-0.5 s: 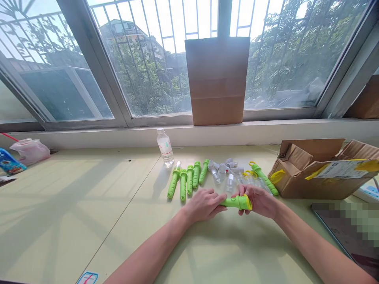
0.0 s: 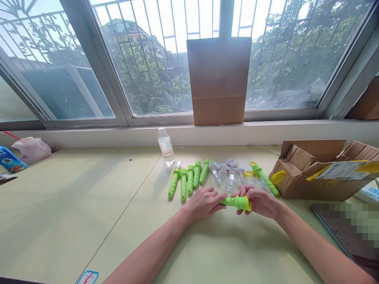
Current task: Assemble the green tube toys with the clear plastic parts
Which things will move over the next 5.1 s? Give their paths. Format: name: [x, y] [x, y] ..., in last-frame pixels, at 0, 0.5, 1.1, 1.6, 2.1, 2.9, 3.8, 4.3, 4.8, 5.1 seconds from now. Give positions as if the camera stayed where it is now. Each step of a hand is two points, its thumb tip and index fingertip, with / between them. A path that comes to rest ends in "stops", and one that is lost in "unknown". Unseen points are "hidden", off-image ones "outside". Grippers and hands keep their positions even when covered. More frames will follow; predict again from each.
green tube toy with yellow rim: [235, 203] [231, 195] [228, 190] [227, 190] [227, 191] [226, 190] stops
left hand: [225, 208]/[224, 198] [223, 201]/[221, 194] [221, 199]/[219, 192] [222, 199]/[218, 196] [224, 200]/[219, 195] [223, 191]/[219, 205] [224, 192]/[219, 197] [223, 194]/[216, 195] stops
right hand: [245, 198]/[244, 198] [242, 194]/[240, 191] [239, 189]/[233, 184] [238, 187]/[236, 184] [238, 188]/[232, 182] [236, 190]/[229, 182] [236, 188]/[228, 181] [236, 189]/[229, 182] [236, 191]/[227, 180] [236, 191]/[229, 179]

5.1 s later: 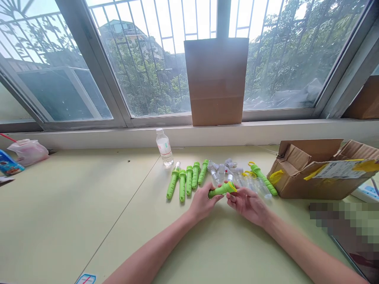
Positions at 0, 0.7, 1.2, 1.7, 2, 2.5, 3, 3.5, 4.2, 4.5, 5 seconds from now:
left hand: [221, 195]/[213, 196] [219, 195]/[211, 197] [221, 192]/[222, 192] [222, 195]/[221, 195] [221, 196]/[219, 196] [224, 195]/[224, 200] [223, 196]/[225, 189] [224, 195]/[225, 200] [224, 198]/[219, 195] [223, 195]/[221, 190] [221, 192]/[225, 187]

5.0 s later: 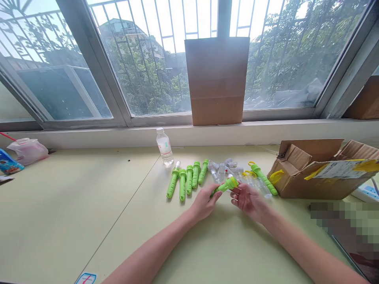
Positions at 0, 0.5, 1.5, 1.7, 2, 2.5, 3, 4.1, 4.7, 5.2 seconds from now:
left hand: [221, 192]/[225, 187] [223, 195]/[221, 194] [222, 194]/[220, 197] [222, 194]/[221, 196] [226, 199]/[219, 195] [224, 195]/[221, 195] [223, 193]/[224, 193] [222, 193]/[222, 195] [222, 192]/[222, 195] [222, 196]/[218, 194]

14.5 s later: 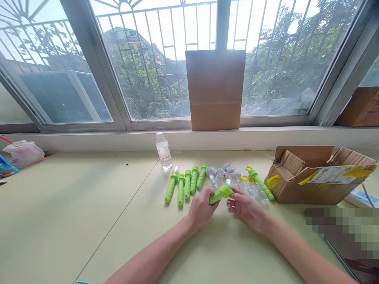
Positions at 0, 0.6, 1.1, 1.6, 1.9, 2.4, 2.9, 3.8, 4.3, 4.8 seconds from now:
left hand: [218, 200]/[214, 197] [219, 201]/[215, 200] [218, 198]/[218, 196] [218, 201]/[213, 200] [219, 201]/[215, 201] [217, 199]/[219, 199] [220, 202]/[217, 199] [219, 203]/[215, 203] [219, 202]/[216, 204] [220, 200]/[220, 202]

